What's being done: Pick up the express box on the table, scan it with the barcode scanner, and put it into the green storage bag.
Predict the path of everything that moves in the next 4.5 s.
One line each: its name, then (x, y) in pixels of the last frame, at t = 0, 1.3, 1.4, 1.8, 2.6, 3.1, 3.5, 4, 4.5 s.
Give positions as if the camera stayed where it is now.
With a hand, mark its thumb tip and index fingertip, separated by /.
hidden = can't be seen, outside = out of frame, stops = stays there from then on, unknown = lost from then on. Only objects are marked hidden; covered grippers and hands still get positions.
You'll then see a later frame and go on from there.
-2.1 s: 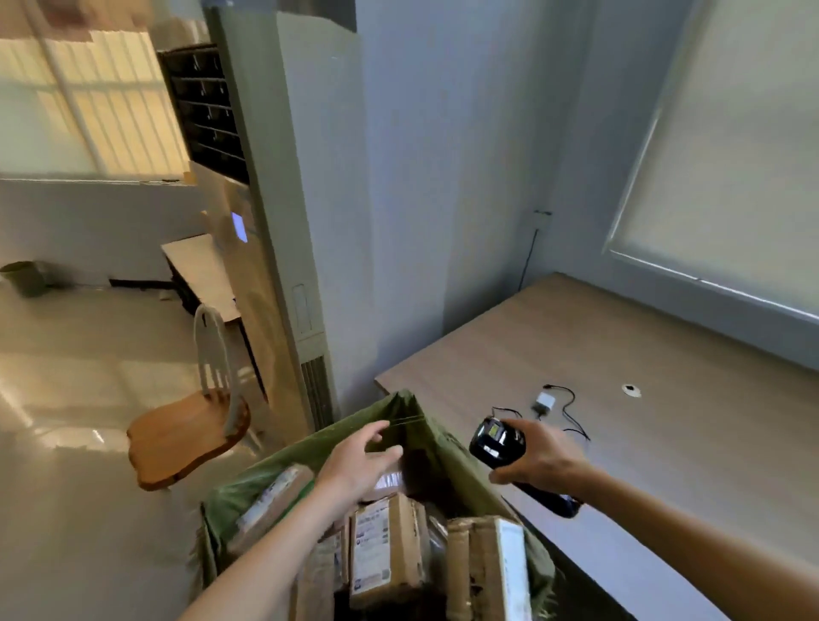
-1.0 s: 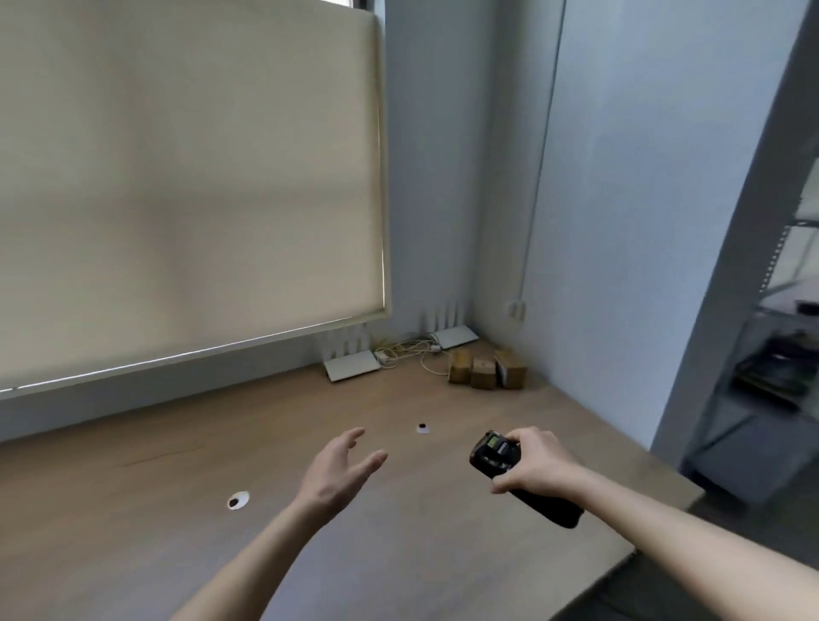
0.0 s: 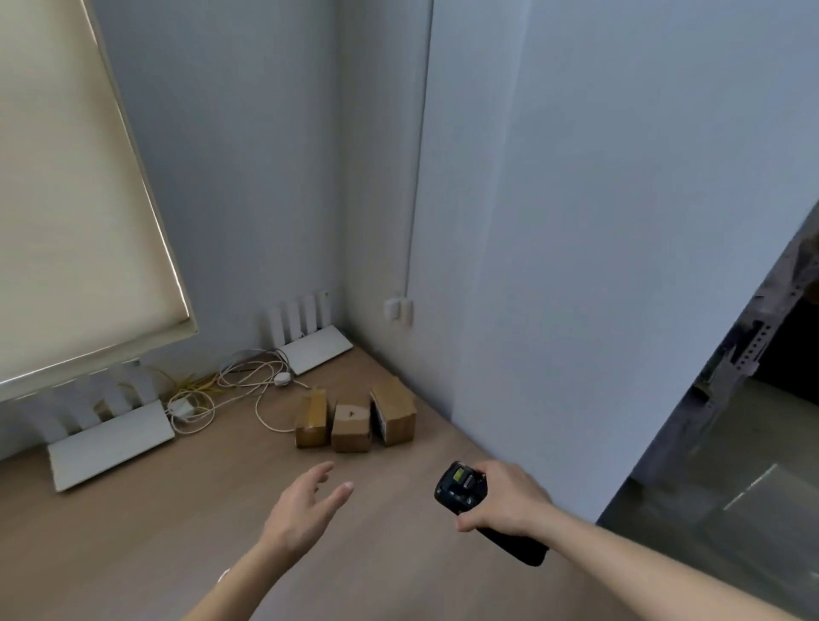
black handheld barcode scanner: (490, 513) (435, 408) (439, 404) (469, 418) (539, 558) (580, 601) outside outside outside
cardboard box with handwritten label: (393, 411) (406, 390) (406, 382) (406, 381) (379, 488) (376, 541) (362, 616) outside outside
left hand: (350, 480)/(332, 460) (395, 399)/(390, 392) (396, 386)/(393, 381) (408, 399)/(384, 385) (402, 581)/(333, 496) outside/(282, 518) outside/(226, 580) outside unknown
right hand: (451, 529)/(461, 489) (414, 412)/(415, 400) (417, 408)/(417, 393) (437, 429)/(436, 394) (501, 607)/(457, 491) outside/(476, 529) outside/(463, 615) outside/(386, 587) outside

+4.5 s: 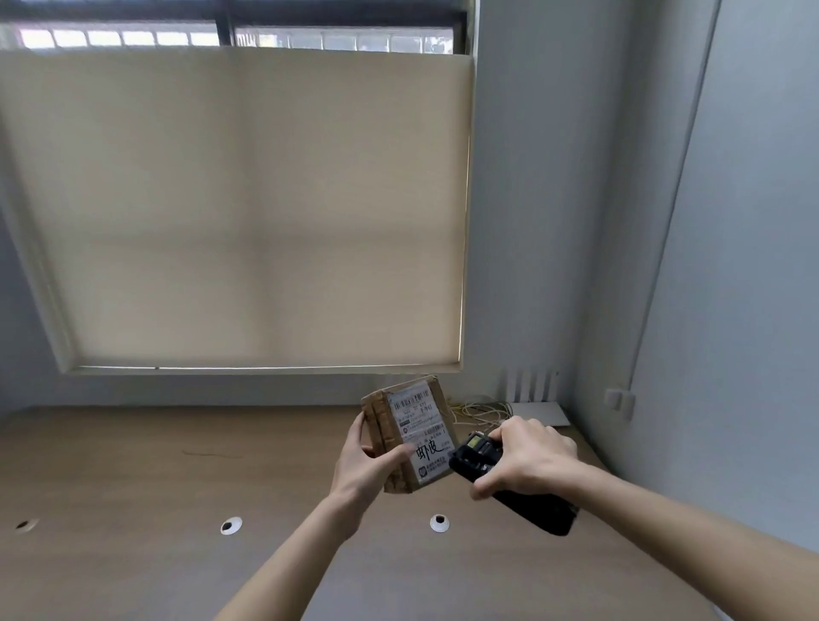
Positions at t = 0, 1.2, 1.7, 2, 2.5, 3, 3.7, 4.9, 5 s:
black handheld barcode scanner: (513, 483) hidden hidden outside outside outside outside (633, 574) (630, 539)
cardboard box with handwritten label: (411, 433) hidden hidden hidden outside outside hidden hidden hidden

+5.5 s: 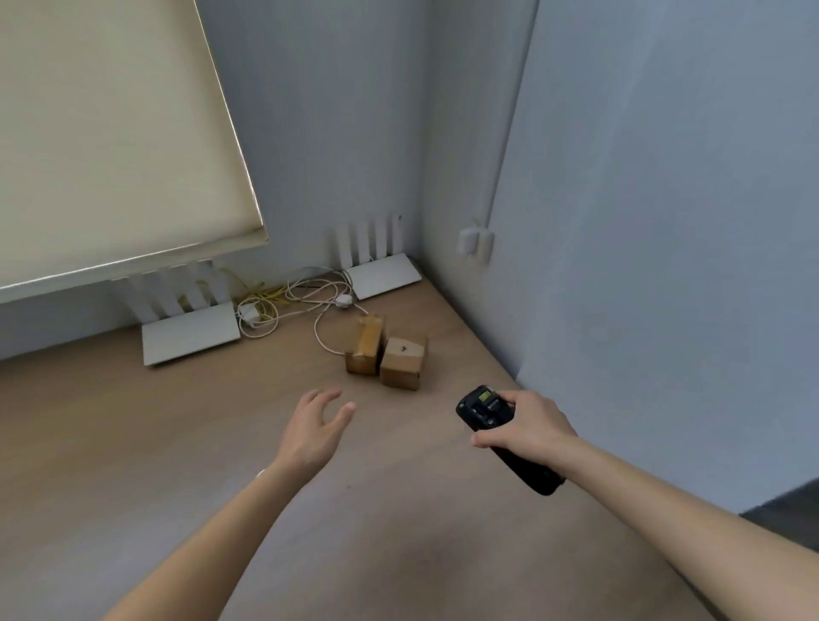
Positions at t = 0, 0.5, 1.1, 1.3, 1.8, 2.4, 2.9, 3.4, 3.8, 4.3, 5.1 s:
black handheld barcode scanner: (511, 439) (456, 381) (440, 388) (447, 407) (446, 455) (423, 580) outside outside outside outside outside
cardboard box with pale tape and two labels: (403, 362) (403, 362) (406, 373) (411, 393) (404, 423) (333, 455) (299, 426) (301, 419) (274, 402) (256, 445) (242, 472)
left hand: (351, 403)/(340, 392) (386, 367)/(373, 361) (390, 373)/(385, 373) (392, 391)/(395, 394) (389, 421)/(384, 411) (317, 544)/(275, 472) (216, 510)/(213, 437) (232, 533)/(212, 434) (175, 605)/(157, 448) outside/(122, 470) outside/(56, 482)
right hand: (467, 443)/(477, 412) (435, 386)/(438, 370) (416, 387)/(423, 370) (422, 408)/(428, 384) (416, 458)/(426, 429) (357, 593)/(369, 506) outside/(327, 506) outside/(361, 459) outside/(305, 519) outside/(259, 573) outside/(332, 620)

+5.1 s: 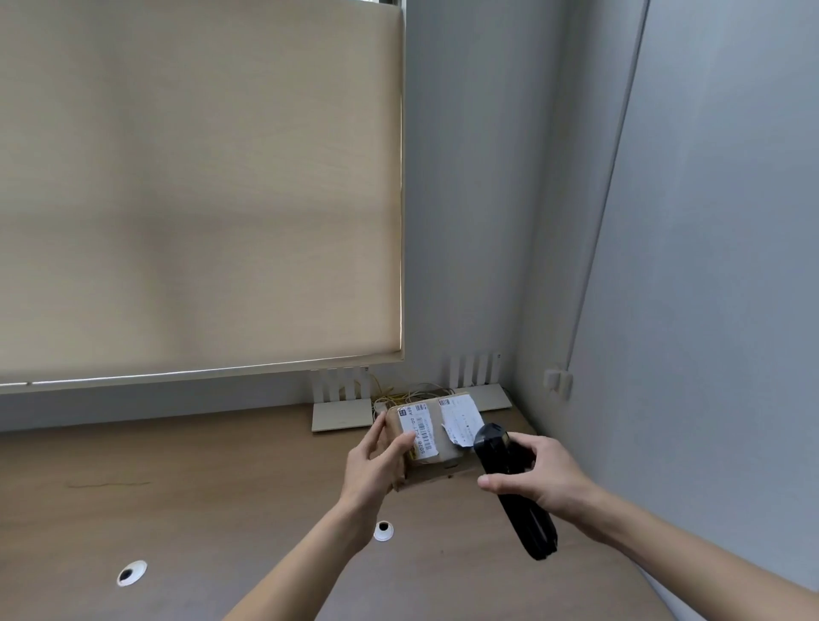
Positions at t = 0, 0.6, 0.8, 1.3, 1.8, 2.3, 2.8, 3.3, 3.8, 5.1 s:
black handheld barcode scanner: (516, 490) (522, 517) (527, 490) (516, 476) (476, 474) outside hidden hidden hidden hidden
cardboard box with pale tape and two labels: (435, 439) (439, 452) (427, 444) (396, 439) (344, 453) outside hidden hidden hidden hidden
left hand: (418, 436)/(392, 415) (416, 450)/(400, 424) (413, 439)/(395, 410) (385, 435)/(368, 405) (331, 449)/(311, 420) outside unknown
right hand: (478, 489)/(483, 456) (483, 528)/(483, 490) (492, 508)/(493, 464) (495, 502)/(498, 458) (450, 506)/(449, 456) outside/(47, 613) unknown

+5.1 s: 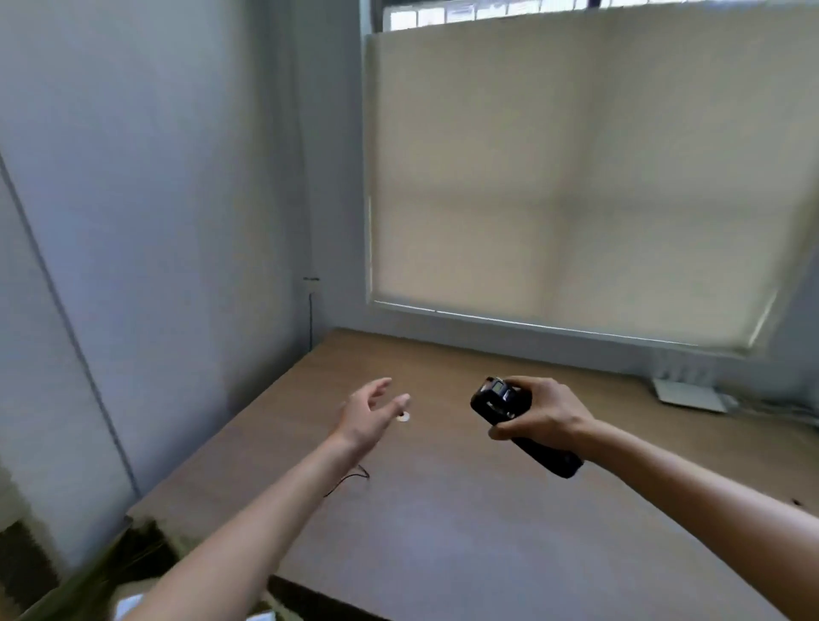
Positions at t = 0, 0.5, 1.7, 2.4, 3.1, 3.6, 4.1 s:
black handheld barcode scanner: (526, 426) outside outside outside outside outside outside
left hand: (409, 398)/(392, 382) outside outside outside outside outside outside
right hand: (495, 435)/(498, 407) outside outside outside outside outside outside

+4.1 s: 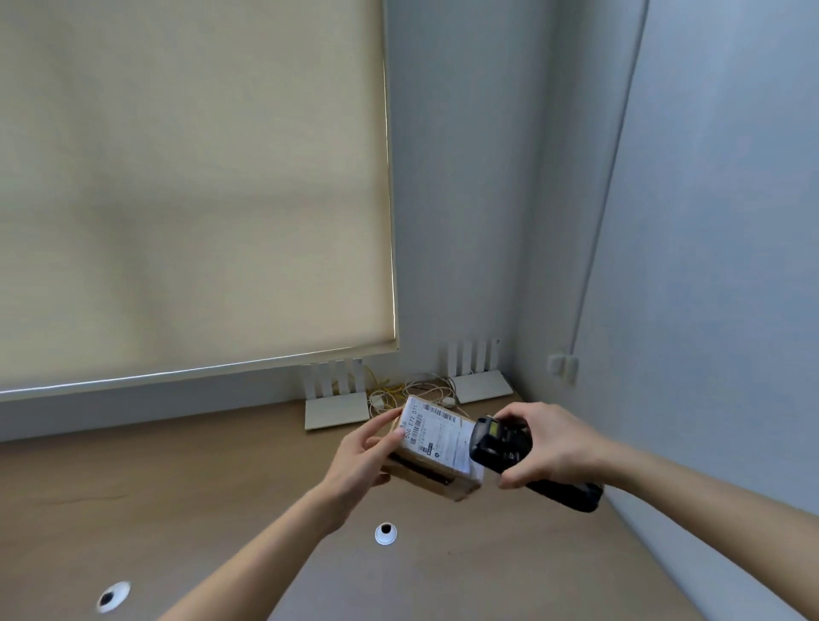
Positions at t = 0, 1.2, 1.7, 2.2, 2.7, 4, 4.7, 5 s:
black handheld barcode scanner: (535, 464) outside hidden hidden hidden hidden hidden hidden
narrow cardboard box with yellow tape: (433, 447) outside hidden hidden hidden hidden hidden hidden
left hand: (405, 427)/(408, 407) outside unknown
right hand: (500, 484)/(491, 430) outside/(198, 615) unknown

